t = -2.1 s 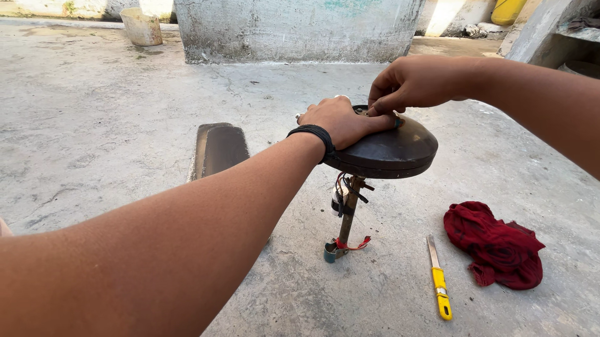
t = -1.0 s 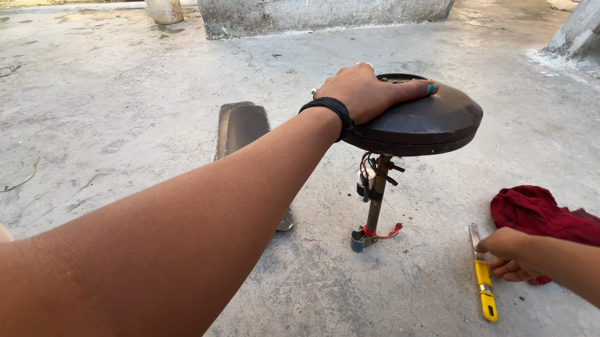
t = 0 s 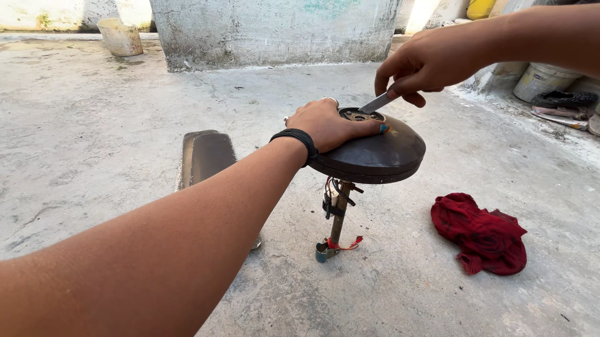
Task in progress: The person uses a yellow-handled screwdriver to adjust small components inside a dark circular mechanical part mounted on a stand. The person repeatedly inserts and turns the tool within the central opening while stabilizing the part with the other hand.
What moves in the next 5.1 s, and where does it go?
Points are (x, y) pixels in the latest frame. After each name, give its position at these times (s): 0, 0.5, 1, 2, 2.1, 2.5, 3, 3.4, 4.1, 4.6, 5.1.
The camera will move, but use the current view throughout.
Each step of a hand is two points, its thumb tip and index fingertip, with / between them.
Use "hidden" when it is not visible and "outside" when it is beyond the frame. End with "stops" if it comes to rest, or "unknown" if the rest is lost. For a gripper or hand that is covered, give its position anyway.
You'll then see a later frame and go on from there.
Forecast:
yellow-handled knife-like tool: (422, 73) (431, 61) (447, 94) (390, 52) (382, 50) (403, 59) (446, 70) (405, 45) (383, 52) (372, 48) (445, 84)
left hand: (383, 131)/(338, 133) (384, 131)/(341, 136) (387, 134)/(339, 130) (388, 137)/(342, 130) (388, 137)/(342, 130) (386, 140)/(346, 127) (390, 140)/(349, 120) (389, 141)/(350, 117) (387, 142)/(352, 119) (386, 142)/(354, 118) (385, 138)/(344, 111)
right hand: (383, 97)/(389, 100) (381, 104)/(381, 101) (404, 101)/(404, 108) (395, 97)/(362, 109) (392, 95)/(358, 109) (388, 112)/(366, 112) (390, 96)/(390, 102) (402, 106)/(371, 110) (396, 102)/(361, 115) (391, 105)/(357, 118) (383, 115)/(382, 122)

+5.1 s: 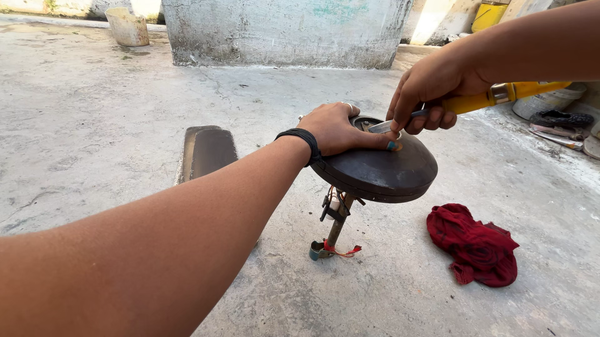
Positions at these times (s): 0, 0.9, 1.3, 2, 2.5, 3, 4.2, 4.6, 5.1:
yellow-handled knife-like tool: (464, 104) (418, 65) (404, 65) (461, 99) (421, 59) (397, 58) (436, 60) (416, 60) (379, 56)
left hand: (392, 149)/(352, 119) (394, 149)/(358, 130) (393, 149)/(357, 135) (395, 151)/(356, 120) (391, 149)/(356, 123) (391, 148)/(357, 133) (396, 156)/(362, 122) stops
right hand: (391, 126)/(389, 133) (400, 121)/(365, 122) (397, 122)/(362, 125) (390, 119)/(394, 125) (400, 122)/(370, 120) (394, 122)/(361, 124) (403, 131)/(382, 125) (401, 129)/(373, 129) (392, 128)/(372, 133)

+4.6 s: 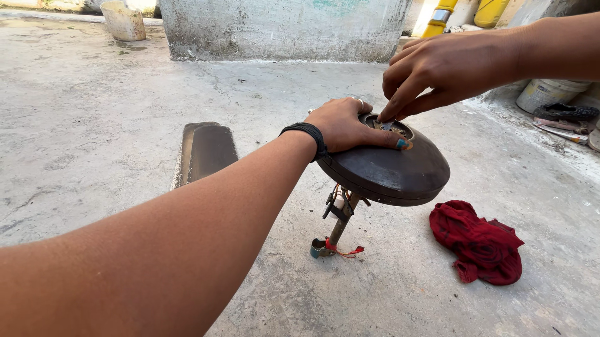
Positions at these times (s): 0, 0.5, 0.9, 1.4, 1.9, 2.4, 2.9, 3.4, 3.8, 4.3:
yellow-handled knife-like tool: (424, 51) (385, 48) (417, 48) (452, 92) (448, 75) (459, 80) (458, 73) (449, 97) (466, 102) (422, 58)
left hand: (402, 148)/(368, 119) (400, 146)/(365, 117) (394, 146)/(364, 120) (399, 146)/(362, 121) (397, 147)/(361, 116) (402, 149)/(363, 119) (402, 146)/(364, 118) (398, 143)/(357, 126) (400, 148)/(362, 124) (395, 152)/(366, 118)
right hand: (407, 123)/(379, 124) (398, 121)/(378, 127) (390, 123)/(378, 126) (384, 116)/(393, 124) (393, 118)/(383, 116) (401, 128)/(392, 127) (397, 130)/(386, 127) (394, 122)/(393, 130) (392, 127)/(403, 132) (401, 124)/(376, 119)

